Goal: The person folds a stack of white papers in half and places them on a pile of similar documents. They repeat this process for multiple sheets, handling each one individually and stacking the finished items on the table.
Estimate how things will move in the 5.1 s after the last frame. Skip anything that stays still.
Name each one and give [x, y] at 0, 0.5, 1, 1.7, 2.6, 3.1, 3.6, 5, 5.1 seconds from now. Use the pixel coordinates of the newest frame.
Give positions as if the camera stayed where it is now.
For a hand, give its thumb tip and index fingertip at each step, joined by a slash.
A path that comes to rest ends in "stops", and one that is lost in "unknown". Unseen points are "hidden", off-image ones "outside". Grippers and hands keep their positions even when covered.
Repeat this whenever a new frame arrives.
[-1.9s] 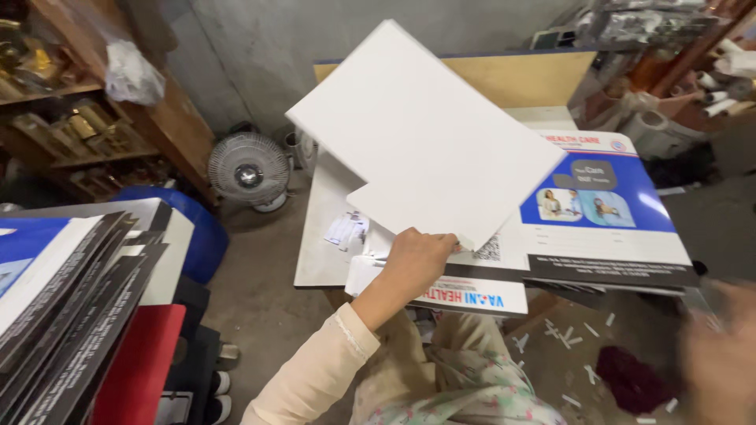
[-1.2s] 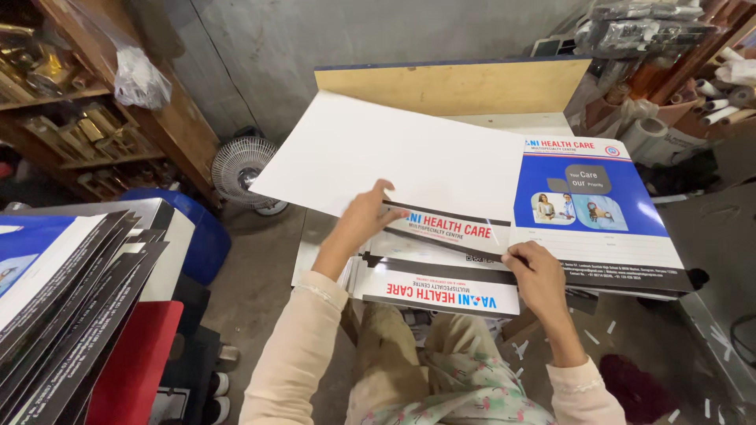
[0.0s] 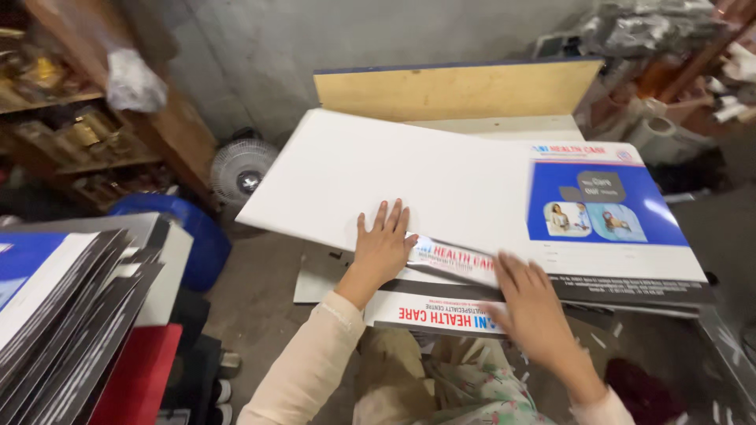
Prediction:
printed health care folder sheet: [390, 191] [411, 215] [437, 233] [388, 197] outside outside outside stops
printed health care folder sheet: [597, 218] [597, 218] [597, 218] [597, 218] [597, 218] [597, 218] [597, 218] [496, 227] [502, 223]
left hand: [412, 235]/[404, 207] [470, 348]/[473, 297] [404, 308]/[425, 276] [331, 307]/[334, 274] outside outside outside [526, 344]/[456, 273] [496, 328]/[441, 275]
right hand: [475, 309]/[497, 261] [486, 331]/[480, 318] [468, 328]/[470, 310] [325, 389]/[316, 359] outside outside outside [456, 269]/[450, 262] [451, 276]/[447, 273]

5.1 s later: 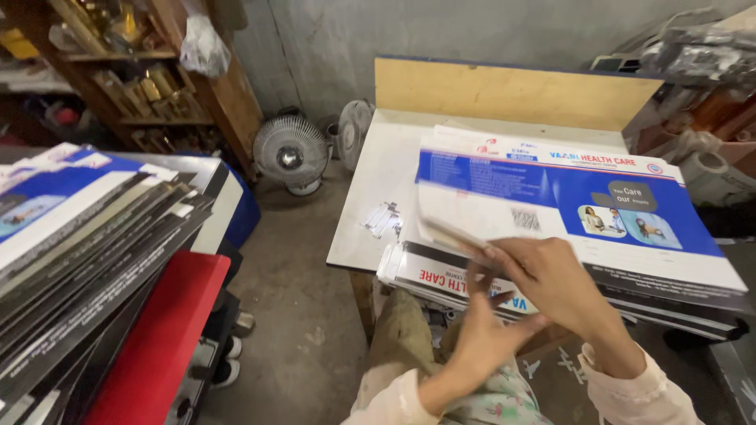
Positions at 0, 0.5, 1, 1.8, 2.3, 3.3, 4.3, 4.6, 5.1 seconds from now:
printed health care folder sheet: [555, 213] [602, 171] [629, 147] [462, 161] [456, 151] [608, 148] [586, 151] [583, 144] [571, 150]
printed health care folder sheet: [461, 274] [525, 224] [542, 218] stops
left hand: [531, 310]/[483, 256] [432, 292]/[433, 280] [544, 316]/[557, 270] [482, 241]/[476, 238] [496, 222]/[496, 192] [514, 121]/[506, 116] [473, 253]/[469, 215] [452, 258]/[462, 211] [468, 244]/[468, 235]

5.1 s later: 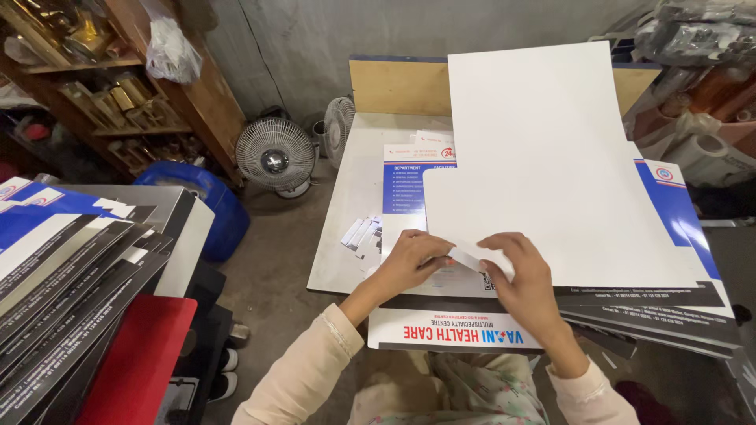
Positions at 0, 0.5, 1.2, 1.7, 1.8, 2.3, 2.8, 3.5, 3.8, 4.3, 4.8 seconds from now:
printed health care folder sheet: [549, 175] [538, 174] [542, 175] [495, 173] [466, 166] [433, 185] [431, 186] [431, 196] [444, 201] [483, 231] [364, 161]
left hand: [451, 265]/[450, 255] [446, 275]/[452, 265] [444, 274]/[450, 267] [453, 284]/[455, 284] [463, 293]/[464, 292] [474, 268]/[470, 232] [456, 251]/[447, 214] [484, 314]/[491, 278] [461, 295]/[462, 254] [481, 378]/[473, 302] [277, 269]/[303, 264]
right hand: [486, 266]/[483, 252] [456, 263]/[455, 261] [455, 269]/[457, 263] [685, 369]/[709, 353] [598, 346]/[614, 328] [537, 301]/[540, 300] [552, 283]/[574, 297] [505, 312]/[552, 267] [527, 329]/[540, 288] [530, 377]/[528, 360] [325, 373]/[335, 293]

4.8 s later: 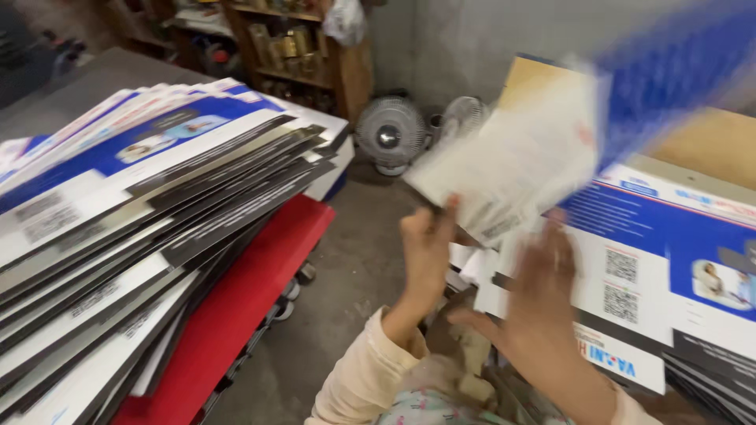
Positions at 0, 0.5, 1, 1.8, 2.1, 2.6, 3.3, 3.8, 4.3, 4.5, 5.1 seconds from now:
printed health care folder sheet: [579, 136] outside [376, 103] stops
printed health care folder sheet: [650, 266] [650, 266] [650, 266] outside [613, 166] [585, 203] [609, 207] outside [719, 210] [724, 205] [725, 209]
left hand: [456, 203]/[469, 210] [191, 322]/[152, 276] [383, 330]/[381, 307] [696, 302]/[740, 258] [596, 292]/[628, 276] [604, 279]/[597, 243] [577, 270]/[590, 238] [594, 197]/[619, 173] [572, 294]/[580, 281] [562, 297]/[577, 273] [564, 302]/[573, 269]
right hand: [458, 307]/[515, 236] [171, 198]/[113, 174] [334, 252]/[312, 187] outside [689, 333]/[684, 325] [633, 288]/[650, 263] [729, 373]/[741, 358] [635, 334]/[630, 315] [586, 302]/[591, 295] [583, 301]/[598, 291] [630, 332]/[608, 311]

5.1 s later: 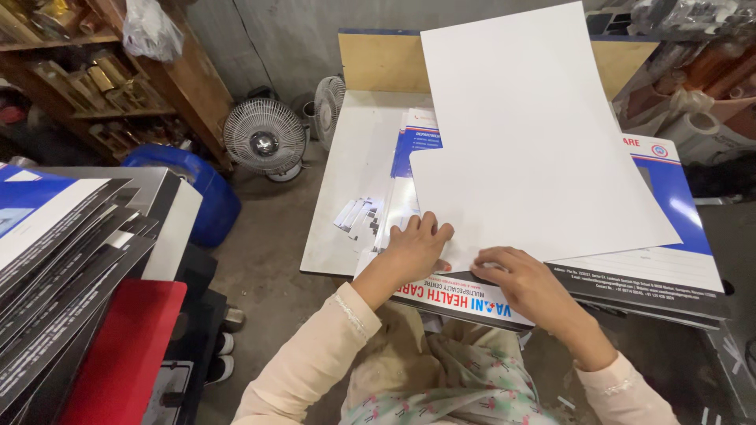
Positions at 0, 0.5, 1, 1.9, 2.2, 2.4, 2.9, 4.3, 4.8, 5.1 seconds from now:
printed health care folder sheet: [532, 148] [525, 155] [517, 159] [520, 155] [488, 163] [460, 152] [428, 163] [388, 199] [418, 173] [464, 199]
left hand: [447, 272]/[445, 237] [444, 279]/[445, 246] [442, 267]/[443, 257] [439, 267]/[440, 260] [451, 271]/[447, 269] [473, 283]/[473, 278] [443, 228]/[431, 194] [467, 278]/[469, 235] [437, 267]/[420, 217] [493, 355]/[474, 277]
right hand: [502, 282]/[479, 272] [463, 258]/[463, 258] [448, 260]/[448, 252] [474, 267]/[478, 256] [670, 292]/[694, 293] [522, 302]/[531, 286] [534, 278]/[538, 279] [506, 279]/[542, 231] [542, 284]/[534, 255] [522, 351]/[522, 320]

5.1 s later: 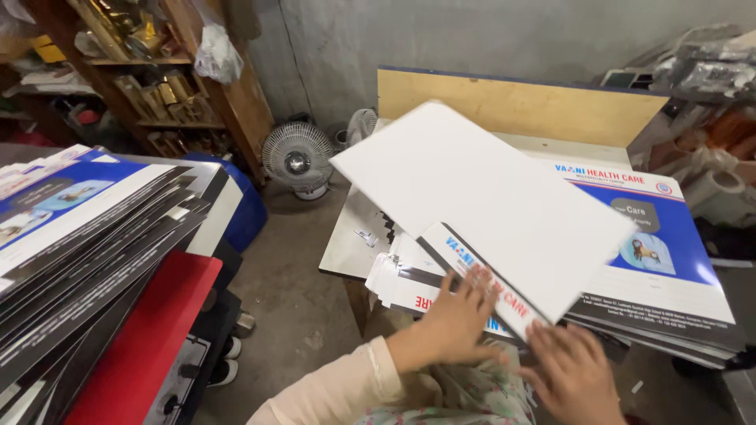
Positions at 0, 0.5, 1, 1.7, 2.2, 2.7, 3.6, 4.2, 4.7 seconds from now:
printed health care folder sheet: [484, 207] [491, 221] [153, 138] [122, 168] stops
printed health care folder sheet: [632, 242] [632, 242] [632, 242] [632, 242] [632, 242] [547, 216] [431, 184] [420, 182] [526, 171]
left hand: [502, 357]/[490, 282] [456, 321]/[479, 285] outside [250, 392]/[270, 353] [455, 387]/[459, 381] [490, 360]/[472, 301] [466, 252]/[454, 239] [455, 236]/[452, 205] [473, 162]/[480, 159]
right hand: [531, 356]/[534, 325] [478, 323]/[493, 313] [173, 260]/[109, 244] [278, 297]/[270, 228] [458, 339]/[460, 296] [500, 257]/[495, 253] [514, 261]/[511, 243] [527, 241]/[543, 209] [594, 305]/[592, 288]

